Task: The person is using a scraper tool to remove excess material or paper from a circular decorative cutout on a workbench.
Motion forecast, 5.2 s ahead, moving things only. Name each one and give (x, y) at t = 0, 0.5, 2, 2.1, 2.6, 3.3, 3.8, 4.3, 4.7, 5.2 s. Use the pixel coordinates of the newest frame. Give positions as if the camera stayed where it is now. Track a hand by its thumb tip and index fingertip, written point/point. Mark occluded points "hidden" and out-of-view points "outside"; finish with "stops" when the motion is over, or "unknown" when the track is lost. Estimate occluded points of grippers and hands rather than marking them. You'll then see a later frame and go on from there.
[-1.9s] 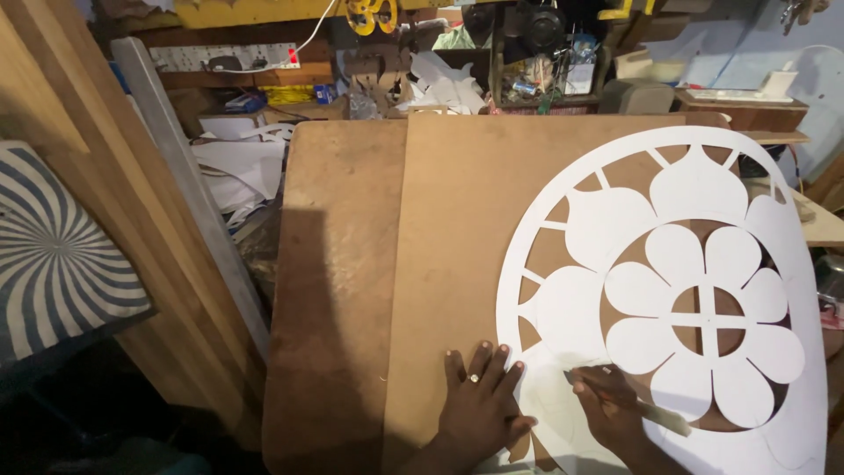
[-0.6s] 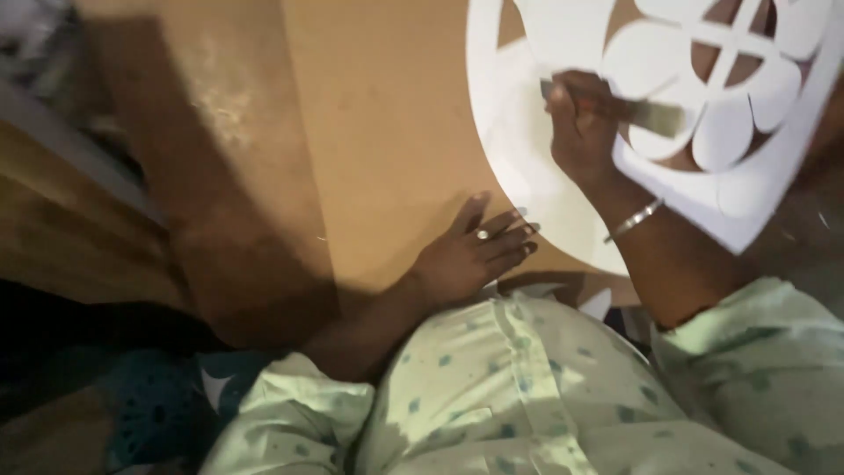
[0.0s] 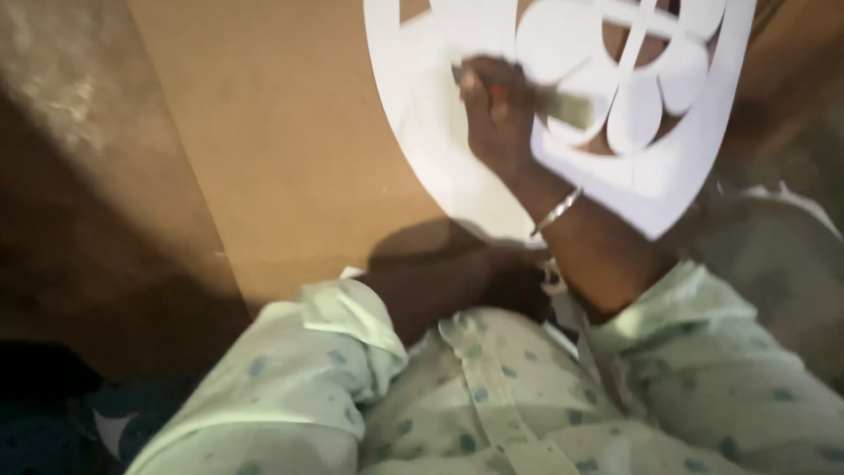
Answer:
white circular floral paper cutout: (638, 26) (672, 2) (600, 89) (597, 87) (585, 89) (579, 91) (572, 91) (569, 95) (567, 97) (565, 101)
flat metal scraper blade with red marking: (525, 95) (526, 93) (480, 81) (474, 65) (473, 58) (462, 42) (453, 49) (452, 61) (446, 73) (445, 85)
left hand: (543, 303)/(553, 303) (448, 301)/(466, 290) (390, 187)/(367, 114) (389, 186)/(365, 113) (388, 182)/(362, 112) stops
right hand: (472, 77)/(469, 70) (473, 75)/(467, 68) (418, 92)/(415, 97) (413, 81)/(411, 89) (413, 75)/(412, 83) (407, 73)/(408, 88) (400, 80)/(405, 93) (401, 92)/(405, 102) (397, 106)/(401, 113) (397, 120)/(402, 129)

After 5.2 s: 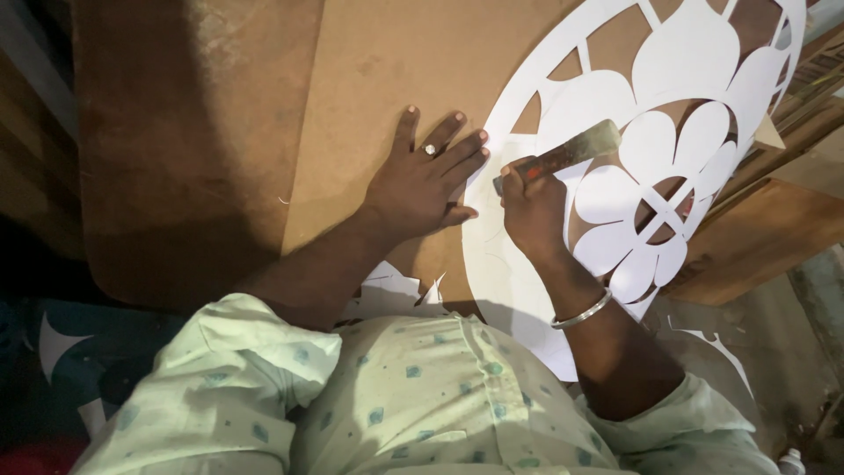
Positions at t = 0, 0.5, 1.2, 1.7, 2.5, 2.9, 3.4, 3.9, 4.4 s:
white circular floral paper cutout: (663, 210) (661, 208) (664, 207) (666, 205) (671, 205) (669, 206) (692, 203) (684, 186) (657, 170)
flat metal scraper blade with red marking: (558, 158) (551, 164) (549, 168) (574, 137) (548, 153) (538, 160) (607, 200) (552, 202) (525, 156)
left hand: (470, 216)/(481, 150) (469, 216)/(478, 149) (469, 218)/(479, 151) (468, 217)/(478, 149) (468, 215)/(478, 148) (470, 212)/(477, 145) (472, 204)/(484, 136) (482, 156)/(487, 88) (500, 51)/outside
right hand: (506, 169)/(502, 178) (502, 176)/(499, 183) (502, 182)/(498, 184) (522, 137)/(513, 144) (503, 166)/(500, 172) (496, 179)/(495, 186) (558, 182)/(561, 164) (556, 175)/(571, 136) (532, 133)/(549, 86)

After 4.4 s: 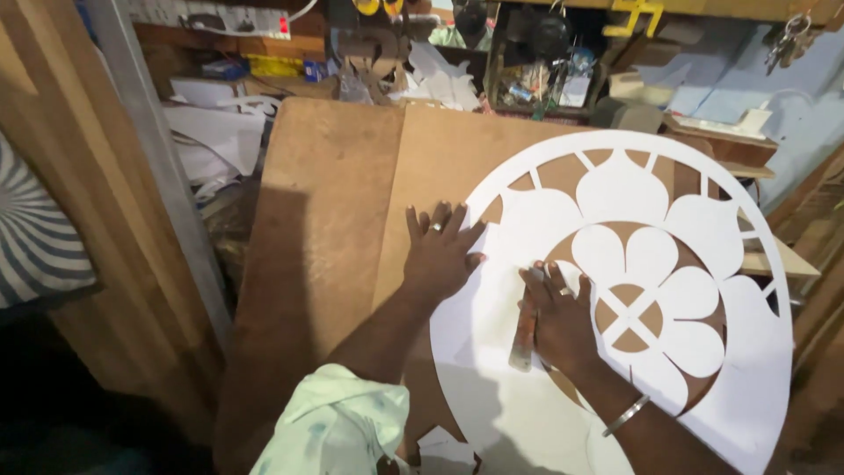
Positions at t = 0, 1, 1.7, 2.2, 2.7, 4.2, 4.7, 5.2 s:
white circular floral paper cutout: (629, 317) (621, 318) (617, 314) (614, 313) (611, 311) stops
flat metal scraper blade with red marking: (525, 323) (576, 290) (563, 221) (548, 217) (548, 217) (535, 209) stops
left hand: (484, 259)/(479, 223) (487, 270)/(480, 229) (483, 267)/(485, 235) (481, 277)/(476, 243) (480, 285)/(469, 243) stops
right hand: (525, 306)/(525, 273) (532, 272)/(526, 253) (522, 229)/(517, 232) (513, 230)/(509, 235) (511, 227)/(509, 234) (505, 229)/(505, 234) (502, 233)/(502, 238) (501, 237)/(503, 244)

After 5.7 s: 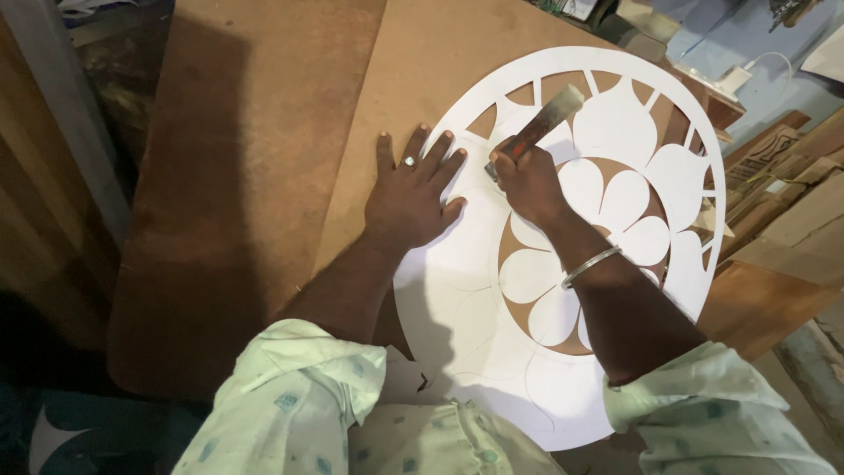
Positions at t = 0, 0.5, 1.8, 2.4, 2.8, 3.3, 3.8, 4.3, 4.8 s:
white circular floral paper cutout: (592, 249) (590, 252) (593, 259) (594, 260) (594, 260) (595, 260) (589, 248) (603, 191) (599, 198)
flat metal scraper blade with red marking: (534, 131) (531, 133) (529, 144) (530, 150) (534, 152) (532, 152) (581, 258) (612, 197) (564, 209)
left hand: (461, 201)/(459, 150) (460, 202)/(459, 151) (463, 201)/(461, 150) (461, 201)/(461, 150) (462, 201)/(462, 149) (463, 198)/(462, 146) (460, 205)/(448, 143) (456, 232)/(444, 205) (457, 234)/(458, 193)
right hand: (496, 155)/(497, 168) (495, 161)/(501, 174) (503, 179)/(506, 179) (508, 186)/(513, 186) (512, 189)/(512, 188) (514, 190)/(511, 187) (546, 226)/(543, 219) (570, 195)/(559, 190) (521, 208)/(513, 214)

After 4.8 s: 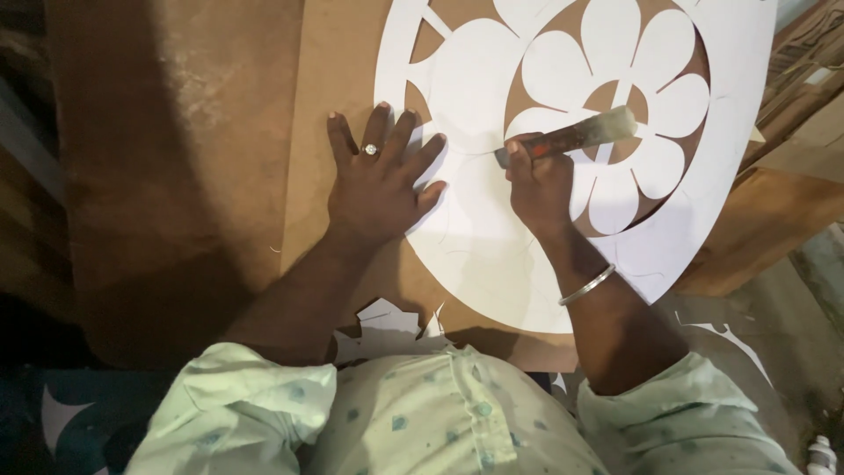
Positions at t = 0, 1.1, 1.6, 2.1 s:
white circular floral paper cutout: (609, 123) (610, 129) (612, 128) (590, 32)
flat metal scraper blade with red marking: (567, 139) (556, 114) (578, 184) (567, 152)
left hand: (441, 186)/(436, 137) (439, 189)/(438, 139) (436, 197)/(433, 142) (445, 226)/(419, 164)
right hand: (515, 143)/(507, 151) (506, 139)/(504, 141) (522, 170)/(517, 171) (534, 119)/(536, 106)

